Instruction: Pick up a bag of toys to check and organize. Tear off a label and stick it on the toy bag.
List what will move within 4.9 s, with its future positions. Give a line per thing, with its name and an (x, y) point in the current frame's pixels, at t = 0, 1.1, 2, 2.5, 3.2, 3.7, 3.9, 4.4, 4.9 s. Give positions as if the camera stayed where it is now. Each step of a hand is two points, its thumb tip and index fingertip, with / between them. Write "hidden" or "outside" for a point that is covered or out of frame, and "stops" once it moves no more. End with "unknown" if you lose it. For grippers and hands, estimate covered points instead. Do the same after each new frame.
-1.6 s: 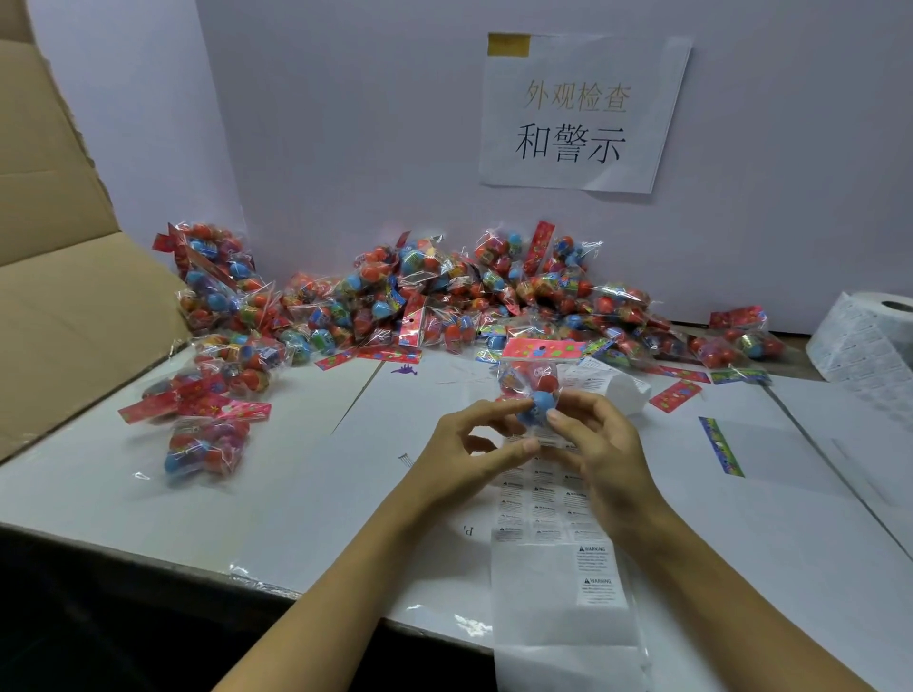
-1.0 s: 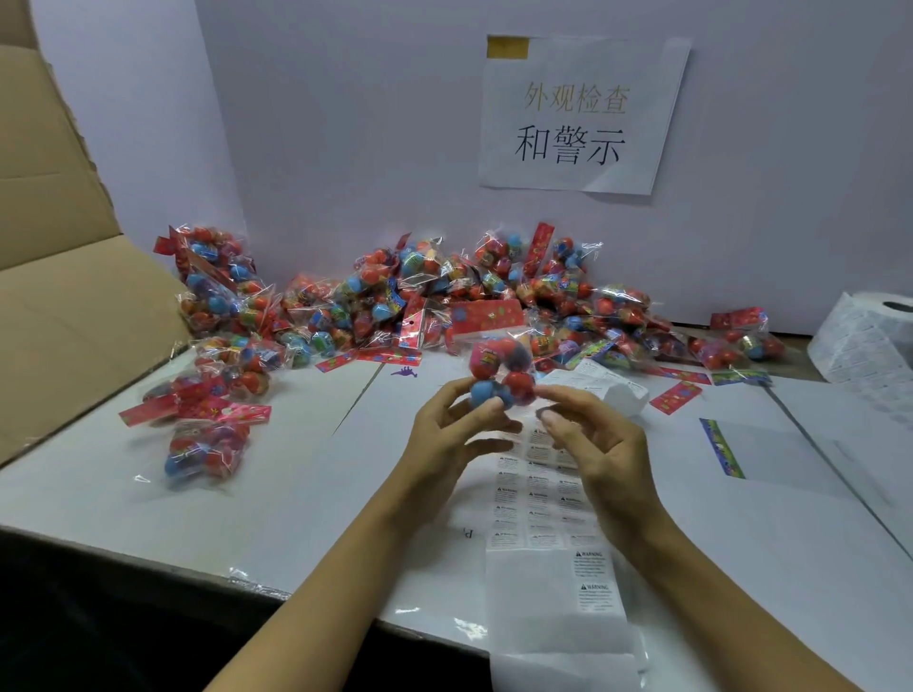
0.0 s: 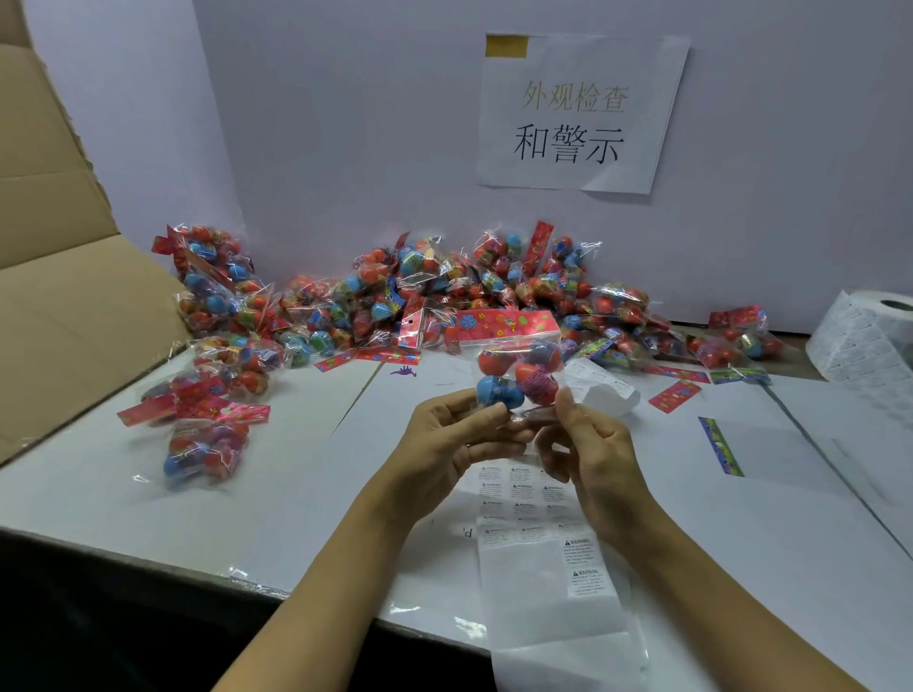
toy egg bag with red header: (511, 368) (538, 368) (518, 368) (531, 425) (435, 412) stops
white strip of warning labels: (539, 528) (539, 528) (539, 528) (539, 528) (567, 517) (599, 493) (587, 484) (516, 432) (516, 430)
small white warning label: (586, 581) (586, 581) (586, 581) (586, 581) (586, 581) (649, 579) (626, 545) (541, 429) (535, 433)
left hand: (505, 409)/(521, 394) (525, 405)/(512, 407) (524, 413)/(516, 417) (526, 413)/(515, 410) (459, 390)/(365, 371) (557, 511)/(517, 484) (559, 504)/(554, 491) (525, 452)/(496, 387) (526, 459)/(502, 399)
right hand: (561, 388)/(521, 419) (532, 416)/(554, 379) (576, 389)/(543, 430) (543, 406)/(535, 410) (583, 398)/(625, 396) (604, 393)/(606, 382) (617, 388)/(625, 378) (552, 436)/(551, 426) (534, 450)/(534, 445)

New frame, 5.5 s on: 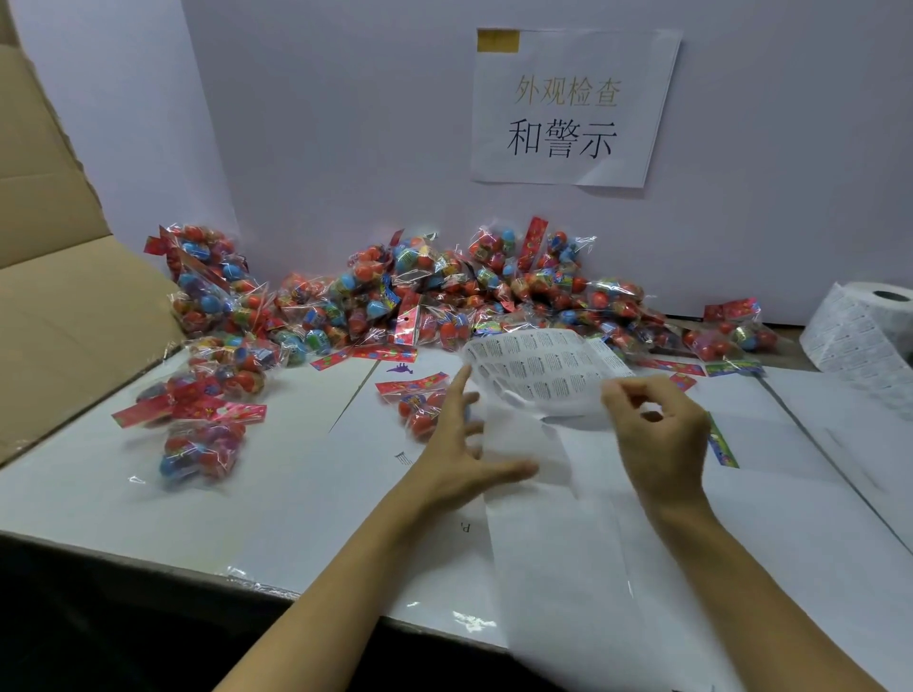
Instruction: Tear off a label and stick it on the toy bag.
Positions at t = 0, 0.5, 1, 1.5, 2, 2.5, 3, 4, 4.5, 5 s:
toy egg bag with red header: (421, 405) (421, 405) (421, 405) (442, 404) (530, 405) (514, 427) (511, 395) (503, 384) stops
white strip of warning labels: (531, 442) (579, 507) stops
small white warning label: (534, 421) (542, 416) (527, 425) (571, 342) (632, 333) (590, 355) (634, 343) (523, 416) stops
left hand: (537, 465)/(483, 364) (523, 418)/(531, 435) (514, 406)/(533, 437) (458, 430)/(450, 397) (521, 411)/(478, 351) (498, 399)/(514, 411) (524, 427)/(490, 345) (518, 423)/(516, 394) (519, 420)/(515, 395) (512, 414)/(513, 395)
right hand: (602, 389)/(602, 393) (548, 411)/(552, 415) (527, 423)/(529, 423) (548, 409)/(572, 349) (544, 407)/(619, 337) (532, 409)/(586, 352) (585, 370)/(616, 354) (533, 418)/(537, 426) (539, 409)/(537, 424) (536, 416)/(546, 419)

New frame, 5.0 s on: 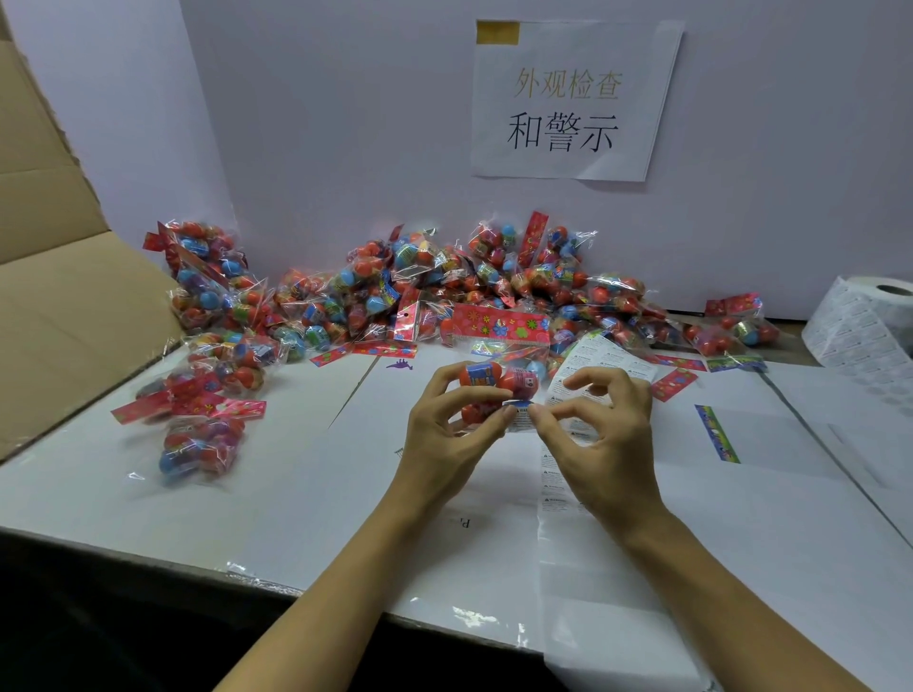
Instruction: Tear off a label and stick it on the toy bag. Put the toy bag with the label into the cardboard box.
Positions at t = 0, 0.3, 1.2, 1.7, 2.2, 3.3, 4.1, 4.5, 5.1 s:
toy egg bag with red header: (499, 377) (500, 379) (496, 373) (496, 374) (502, 379) (497, 372) (588, 467) outside outside
small white warning label: (519, 412) (524, 414) (516, 406) (517, 410) (519, 417) (520, 402) (633, 458) outside hidden
left hand: (512, 410)/(512, 391) (512, 409)/(511, 389) (518, 412)/(505, 385) (509, 412)/(503, 388) (509, 409)/(508, 394) (507, 410)/(493, 351) (551, 424)/(542, 432) unknown
right hand: (535, 412)/(546, 415) (561, 409)/(560, 396) (524, 413)/(550, 365) (530, 415)/(548, 366) (535, 407)/(550, 366) (537, 402)/(544, 378) (634, 448)/(618, 449) outside (881, 480)/(872, 481)

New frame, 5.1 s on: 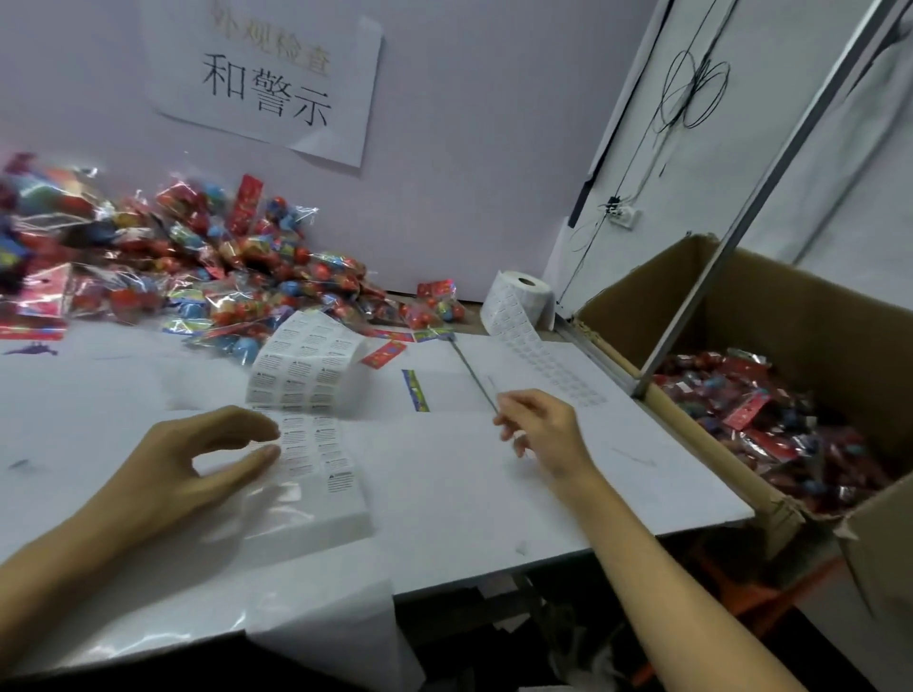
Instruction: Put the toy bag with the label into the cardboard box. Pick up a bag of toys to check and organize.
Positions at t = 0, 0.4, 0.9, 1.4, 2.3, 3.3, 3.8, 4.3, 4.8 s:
toy egg bag with green-blue header: (240, 347) (240, 347) (240, 347) (225, 346) (147, 355) (211, 426) (218, 414) (205, 360) (212, 354)
left hand: (271, 459)/(277, 445) (236, 424)/(230, 402) (178, 397)/(173, 381) (172, 390)/(168, 379) (139, 354)/(146, 349) (208, 388)/(217, 405) (211, 386)/(217, 388) (186, 377)/(190, 362) (180, 371)/(190, 364)
right hand: (503, 405)/(499, 407) (243, 401)/(235, 402) (205, 395)/(200, 394) (258, 365)/(258, 375) (225, 357)/(216, 372) (217, 386)/(222, 409) (221, 373)/(224, 392) (224, 380)/(227, 370) (241, 365)/(240, 355)

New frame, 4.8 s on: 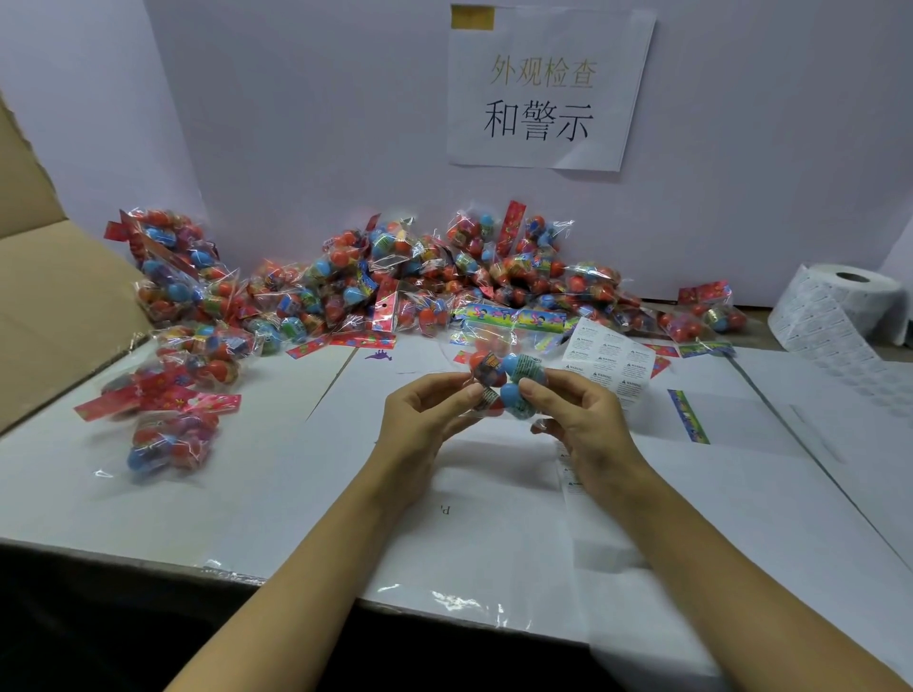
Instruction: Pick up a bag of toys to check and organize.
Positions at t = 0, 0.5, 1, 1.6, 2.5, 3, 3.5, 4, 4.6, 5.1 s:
toy egg bag with green-blue header: (505, 371) (504, 370) (489, 369) (499, 365) (481, 369) (487, 366) (496, 359) (493, 348) stops
left hand: (480, 384)/(482, 376) (488, 393)/(477, 375) (473, 395)/(470, 378) (484, 402)/(474, 384) (505, 415)/(498, 382) (501, 409)/(503, 397) (485, 406)/(495, 392) (461, 393)/(483, 387) (457, 395)/(463, 387) (460, 400)/(450, 401)
right hand: (526, 381)/(519, 371) (519, 386)/(532, 375) (517, 398)/(521, 378) (524, 391)/(519, 377) (502, 399)/(514, 396) (503, 399)/(507, 424) (511, 402)/(510, 417) (531, 387)/(517, 393) (524, 391)/(530, 396) (525, 389)/(536, 393)

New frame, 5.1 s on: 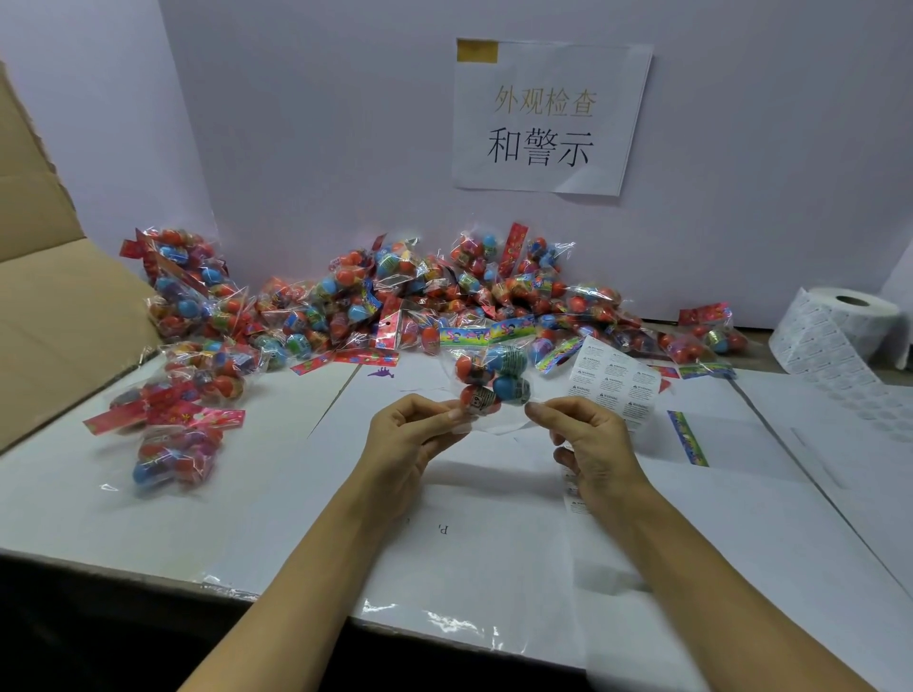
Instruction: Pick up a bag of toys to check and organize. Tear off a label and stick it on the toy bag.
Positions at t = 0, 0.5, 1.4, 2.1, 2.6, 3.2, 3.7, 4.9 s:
white strip of warning labels: (599, 522) (599, 522) (599, 522) (599, 522) (599, 522) (585, 479) (545, 468) (541, 487)
toy egg bag with green-blue header: (489, 371) (496, 449) (510, 443) (504, 461) (505, 452) (473, 423) stops
left hand: (460, 418)/(450, 420) (460, 443)/(449, 419) (497, 424)/(503, 436) (498, 437)/(496, 446) (506, 455)/(469, 382) (579, 552)/(571, 523) (536, 506)/(507, 485) (498, 466)/(523, 451)
right hand: (524, 409)/(535, 414) (565, 373)/(536, 368) (503, 415)/(500, 434) (506, 429)/(506, 447) (523, 396)/(524, 391) (638, 344)/(599, 353) (560, 435)/(585, 398) (511, 452)/(517, 444)

